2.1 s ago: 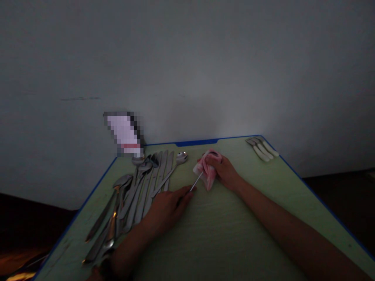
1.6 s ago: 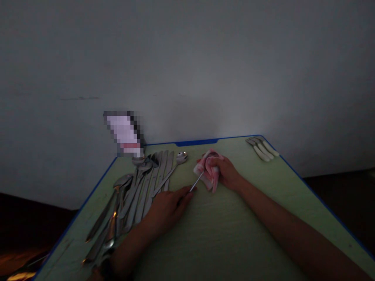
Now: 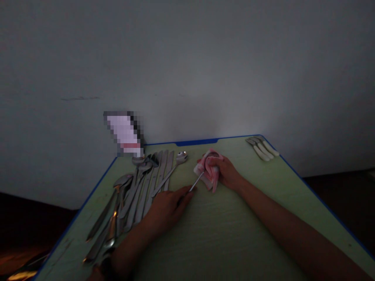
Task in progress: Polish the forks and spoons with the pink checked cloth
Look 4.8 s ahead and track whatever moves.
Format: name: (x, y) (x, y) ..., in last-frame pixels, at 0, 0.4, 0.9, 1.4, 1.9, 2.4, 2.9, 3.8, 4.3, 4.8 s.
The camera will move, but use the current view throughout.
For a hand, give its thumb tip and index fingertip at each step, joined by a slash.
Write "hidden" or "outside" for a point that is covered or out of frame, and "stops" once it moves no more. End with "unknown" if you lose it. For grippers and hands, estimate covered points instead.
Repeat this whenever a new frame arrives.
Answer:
pink checked cloth: (209, 170) (208, 169) (207, 169) (210, 168) (207, 167) (208, 162) (202, 154) stops
long metal spoon: (196, 183) (195, 183) (194, 185) (196, 165) (194, 172) (193, 169) (195, 169) (188, 160) (192, 158) (187, 158)
left hand: (192, 194)/(195, 190) (191, 194)/(195, 188) (192, 195)/(195, 192) (192, 170)/(189, 183) (192, 174)/(192, 185) (191, 174)/(191, 179) (192, 179)/(193, 184) (183, 161)/(182, 174) (187, 162)/(187, 176) (183, 162)/(184, 174)
right hand: (210, 162)/(205, 160) (209, 160)/(205, 159) (212, 155)/(204, 160) (213, 153)/(204, 158) (208, 157)/(202, 157) (211, 153)/(207, 154) (205, 144)/(201, 146) (209, 144)/(204, 145) (215, 140)/(209, 141) (213, 138)/(203, 140)

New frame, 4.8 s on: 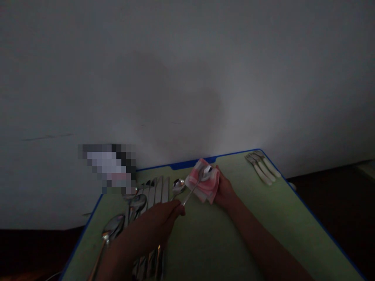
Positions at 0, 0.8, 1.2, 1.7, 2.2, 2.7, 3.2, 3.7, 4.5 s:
right hand: (214, 165)/(202, 167) (208, 173)/(204, 175) (212, 169)/(207, 171) (211, 170)/(207, 169) (210, 170)/(205, 169) (210, 170)/(205, 169) (210, 170)/(204, 170) (208, 172)/(205, 170) (217, 165)/(209, 165)

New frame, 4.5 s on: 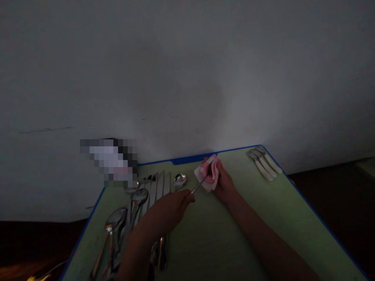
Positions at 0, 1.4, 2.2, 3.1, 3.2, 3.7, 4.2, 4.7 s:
pink checked cloth: (208, 173) (206, 191) (207, 214) (207, 214) (208, 213) (213, 221) (219, 221) (218, 221)
long metal spoon: (194, 190) (205, 209) (219, 222) (200, 202) (200, 201) (204, 211) (209, 214) (208, 212)
left hand: (194, 195)/(194, 204) (181, 193)/(179, 201) (193, 194)/(190, 196) (182, 179)/(184, 178) (184, 180)/(187, 174) (192, 202)/(197, 173) (198, 216)/(207, 188) (199, 211)/(205, 184)
right hand: (218, 160)/(210, 160) (204, 175)/(199, 180) (194, 207)/(198, 208) (201, 200)/(197, 203) (202, 200)/(197, 201) (208, 206)/(203, 208) (212, 206)/(208, 209) (214, 207)/(208, 209)

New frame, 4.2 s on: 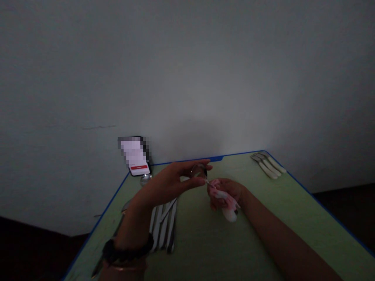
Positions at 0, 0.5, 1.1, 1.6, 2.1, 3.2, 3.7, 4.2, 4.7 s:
pink checked cloth: (224, 201) (222, 201) (219, 200) (219, 200) (215, 202) (208, 184) (211, 194) (210, 195) (215, 192)
long metal spoon: (214, 189) (213, 186) (211, 187) (212, 188) (214, 198) (217, 208) (219, 212) (215, 211) (200, 180)
left hand: (205, 180)/(212, 163) (205, 175)/(210, 158) (202, 168)/(201, 158) (204, 168)/(201, 166) unknown
right hand: (217, 185)/(213, 193) (219, 186)/(213, 193) (213, 185)/(209, 191) (212, 185)/(207, 191) (211, 188)/(206, 193) (211, 163)/(199, 171) (204, 182)/(201, 187) (201, 181)/(199, 189) (206, 182)/(205, 190)

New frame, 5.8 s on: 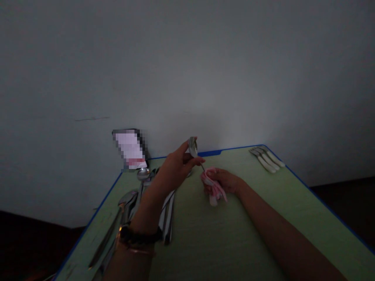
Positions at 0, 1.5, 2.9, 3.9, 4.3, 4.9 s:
pink checked cloth: (214, 186) (208, 183) (205, 181) (205, 181) (205, 182) (207, 184)
left hand: (202, 161)/(197, 141) (206, 164)/(209, 140) (203, 160)/(203, 159) (202, 164)/(206, 163) stops
right hand: (208, 174)/(205, 182) (208, 175)/(201, 180) (203, 175)/(198, 177) (204, 175)/(198, 178) (204, 175)/(198, 178) (204, 177)/(199, 182)

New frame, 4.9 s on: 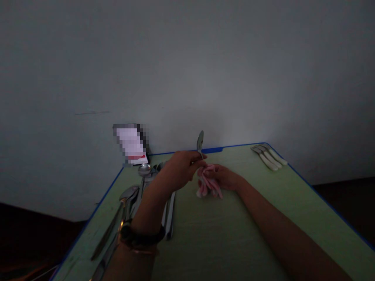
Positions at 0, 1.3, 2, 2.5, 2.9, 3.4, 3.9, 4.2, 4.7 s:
pink checked cloth: (209, 181) (208, 183) (208, 180) (207, 180) (228, 177) (232, 173) (219, 174) (214, 173) (233, 177)
long metal spoon: (203, 163) (203, 164) (203, 162) (195, 167) (205, 165) (236, 176) (220, 174) (209, 171) (205, 161)
left hand: (203, 162)/(208, 162) (203, 163)/(207, 164) (204, 161)/(207, 163) (197, 148)/(188, 136) (180, 133)/(186, 147) (213, 157)/(205, 172) (210, 157)/(201, 167) (196, 154)/(189, 162) (183, 144)/(181, 153)
right hand: (206, 173)/(200, 178) (205, 175)/(200, 179) (204, 172)/(201, 177) (200, 174)/(198, 179) (217, 176)/(215, 178) (220, 175)/(220, 178) (205, 170)/(210, 178) (205, 173)/(207, 178) (224, 162)/(220, 168)

